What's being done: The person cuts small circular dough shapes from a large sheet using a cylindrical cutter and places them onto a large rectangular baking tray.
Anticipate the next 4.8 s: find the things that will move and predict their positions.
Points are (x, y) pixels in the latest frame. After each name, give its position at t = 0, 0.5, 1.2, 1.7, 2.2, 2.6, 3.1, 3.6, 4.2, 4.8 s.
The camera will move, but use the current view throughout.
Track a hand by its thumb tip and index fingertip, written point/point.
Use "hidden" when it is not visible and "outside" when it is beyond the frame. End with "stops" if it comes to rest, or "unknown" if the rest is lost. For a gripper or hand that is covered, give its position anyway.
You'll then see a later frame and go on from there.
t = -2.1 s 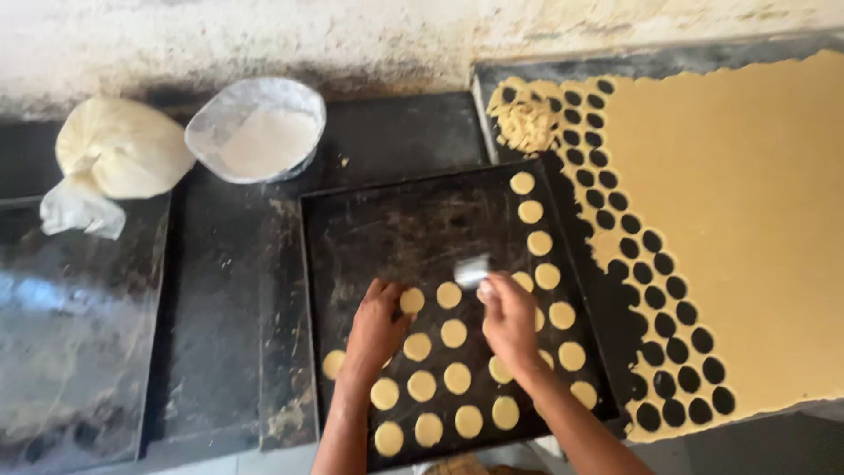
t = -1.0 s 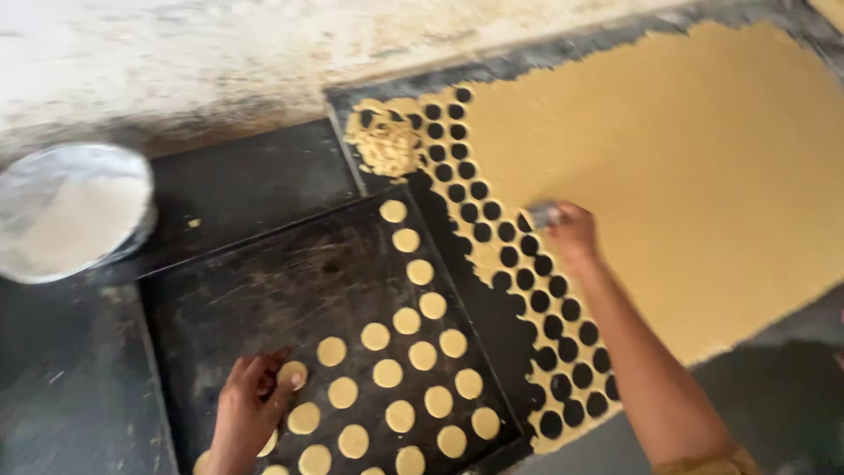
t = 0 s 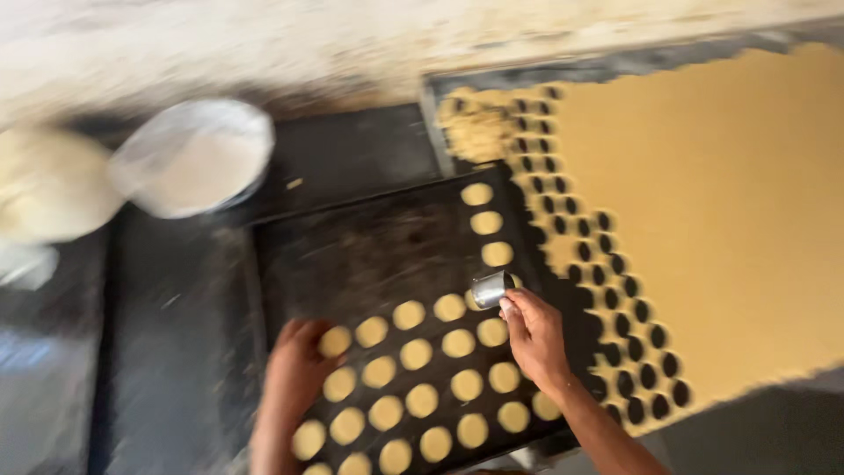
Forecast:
cylindrical metal cutter: (492, 289) (599, 199) (519, 240) (334, 311) (611, 198) (581, 181) (553, 216) (554, 228) (569, 161) (503, 220)
small dough round: (335, 342) (318, 351) (334, 343) stops
small dough round: hidden hidden (504, 245) (289, 353) stops
small dough round: hidden hidden hidden hidden hidden hidden (539, 219) (468, 263) stops
left hand: (342, 359)/(330, 326) (321, 352)/(306, 339) (288, 367)/(288, 341) (300, 360)/(283, 336) (328, 354)/(298, 326) (411, 300)/(390, 276) (433, 276)/(427, 254) (468, 287)/(459, 251) (467, 291)/(454, 258) (409, 292)/(403, 267)
right hand: (510, 304)/(507, 294) (607, 212)/(598, 205) (538, 241)/(531, 240) (354, 325)/(343, 317) (617, 214)/(612, 202) (587, 191)/(576, 184) (568, 216)/(559, 215) (564, 242)/(563, 232) (573, 169)/(565, 165) (515, 231)/(504, 229)

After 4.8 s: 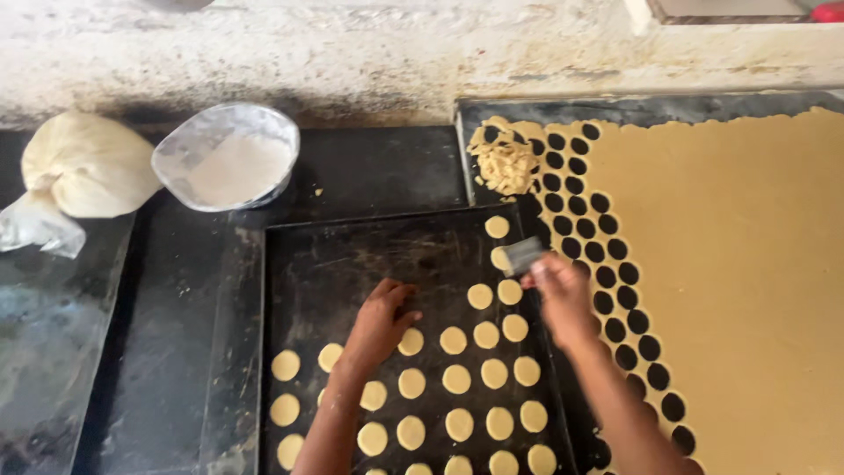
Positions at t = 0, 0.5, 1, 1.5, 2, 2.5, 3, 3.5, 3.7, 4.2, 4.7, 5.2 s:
cylindrical metal cutter: (524, 255) (536, 268) (609, 176) (610, 189) (428, 291) (633, 206) (600, 162) (520, 226) (399, 290) (518, 290) (624, 141) (620, 143)
small dough round: (504, 259) (443, 301) stops
small dough round: hidden hidden hidden (598, 186) (404, 304) (404, 308) (397, 315) (405, 306) stops
small dough round: hidden hidden hidden hidden hidden hidden hidden (500, 232) (381, 298) (369, 315) (344, 328) (349, 329)
left hand: (417, 315)/(414, 289) (445, 320)/(437, 287) (451, 324)/(427, 297) (421, 293)/(417, 284) (404, 322)/(403, 286) (403, 321)/(393, 290) (397, 325)/(383, 301) (361, 324)/(361, 304) (368, 334)/(362, 301) (368, 336)/(362, 303) (342, 311)/(334, 307) (340, 306)/(339, 308)
right hand: (535, 268)/(524, 264) (549, 283)/(548, 274) (615, 188)/(606, 176) (621, 179)/(613, 175) (441, 307)/(433, 297) (643, 225)/(640, 211) (607, 172)/(595, 162) (533, 237)/(527, 235) (419, 307)/(411, 298) (532, 304)/(531, 292) (633, 151)/(622, 142) (625, 140)/(630, 129)

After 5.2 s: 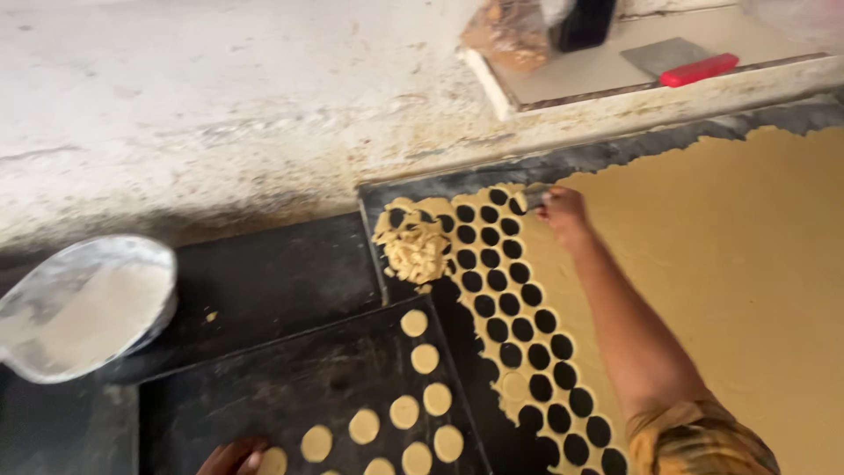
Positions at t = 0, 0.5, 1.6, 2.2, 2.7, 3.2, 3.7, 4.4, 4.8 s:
cylindrical metal cutter: (533, 197) (340, 367) outside outside outside (221, 454) outside outside (667, 471)
small dough round: (520, 201) (311, 391) (227, 463) (220, 464) outside stops
left hand: (264, 431)/(266, 429) outside/(226, 454) (240, 449)/(223, 409) (238, 446)/(225, 410) outside/(197, 437) outside/(170, 457) outside outside outside
right hand: (537, 194)/(539, 182) (360, 383)/(353, 376) outside outside outside (235, 467)/(223, 456) outside outside outside

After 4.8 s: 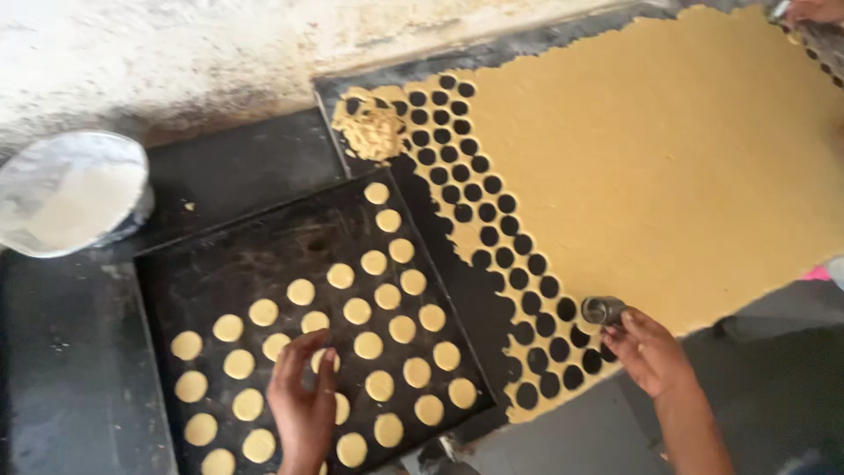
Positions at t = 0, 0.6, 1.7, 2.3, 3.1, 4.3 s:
cylindrical metal cutter: (603, 310) (638, 370) (519, 305) (599, 308) (588, 289) (581, 282)
small dough round: hidden (592, 325) (362, 236) stops
small dough round: hidden hidden hidden hidden (575, 287) (321, 252)
left hand: (329, 351)/(320, 336) (573, 336)/(593, 320) (365, 238)/(357, 219) (352, 246)/(340, 226) (332, 252)/(328, 236) (316, 275)/(306, 246)
right hand: (629, 312)/(618, 311) (660, 390)/(653, 383) (540, 315)/(529, 309) (614, 331)/(608, 318) (605, 287)/(594, 288) (597, 307)/(586, 292)

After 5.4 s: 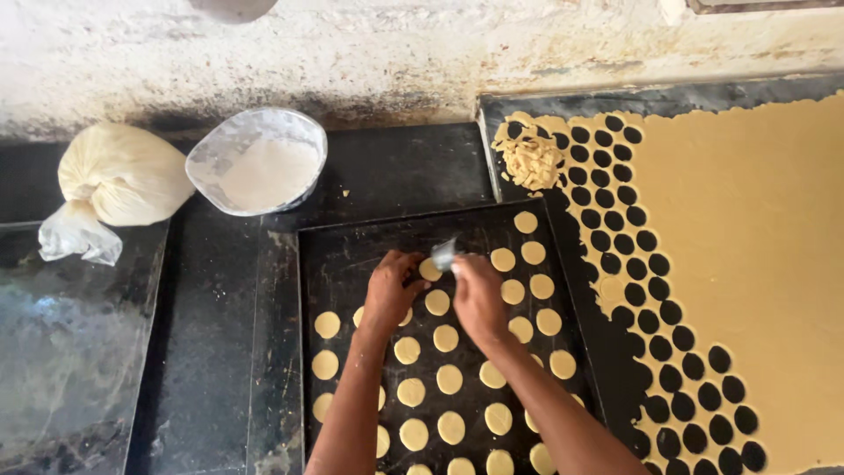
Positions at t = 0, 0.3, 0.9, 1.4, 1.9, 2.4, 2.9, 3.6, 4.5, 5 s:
cylindrical metal cutter: (446, 253) (598, 303) (694, 333) (610, 291) (452, 250) (734, 333) (685, 306) (385, 256) (707, 280) (685, 279)
small dough round: hidden hidden hidden (595, 291) (395, 276) (389, 278) (386, 279) (394, 278) stops
small dough round: hidden hidden hidden hidden hidden hidden hidden (367, 261) (347, 283) (350, 281)
left hand: (429, 286)/(422, 254) (419, 291)/(415, 261) (396, 290)/(390, 259) (385, 276)/(382, 254) (399, 293)/(395, 258) (373, 295)/(367, 262) (367, 295)/(361, 262) (361, 293)/(354, 265) (349, 295)/(320, 273) (345, 281)/(323, 270)
right hand: (460, 270)/(453, 259) (607, 324)/(607, 310) (700, 361)/(688, 341) (629, 296)/(616, 288) (466, 270)/(462, 261) (744, 355)/(743, 341) (701, 325)/(688, 307) (408, 275)/(401, 263) (714, 297)/(709, 287) (695, 287)/(691, 273)

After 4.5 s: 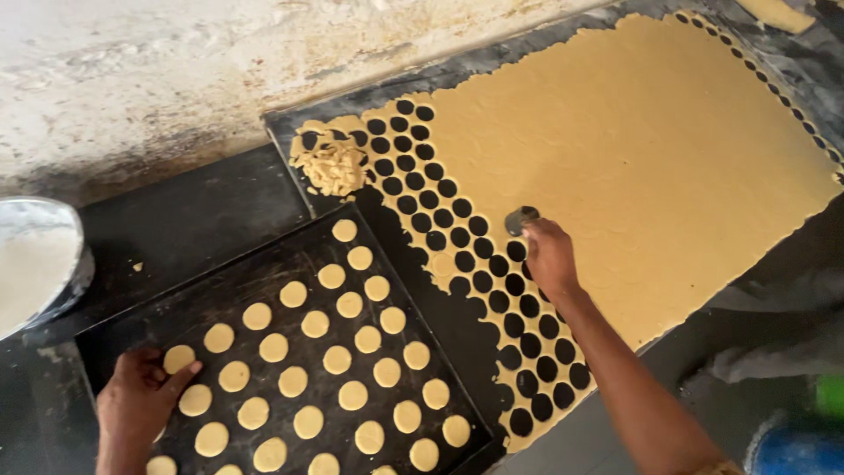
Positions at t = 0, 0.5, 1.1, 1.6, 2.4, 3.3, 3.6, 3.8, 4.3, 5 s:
cylindrical metal cutter: (522, 220) (513, 224) (333, 231) (505, 227) (514, 207) (410, 212) (497, 184) (483, 196) (469, 197) (391, 227)
small dough round: hidden hidden hidden hidden (501, 207) (279, 262) stops
small dough round: hidden hidden hidden hidden hidden hidden hidden hidden (455, 199) (256, 280)
left hand: (197, 368)/(152, 357) (184, 356)/(154, 353) (324, 261)/(304, 235) (322, 266)/(310, 244) (303, 275)/(288, 247) (292, 278)/(275, 257) (285, 285)/(265, 263) (281, 287)/(262, 265) (247, 289)/(237, 271) (263, 298)/(242, 270)
right hand: (532, 233)/(525, 226) (522, 228)/(516, 217) (352, 237)/(342, 227) (514, 244)/(512, 236) (524, 206)/(517, 203) (425, 227)/(419, 215) (508, 192)/(501, 187) (495, 208)/(484, 200) (481, 191)/(471, 189) (405, 235)/(403, 224)

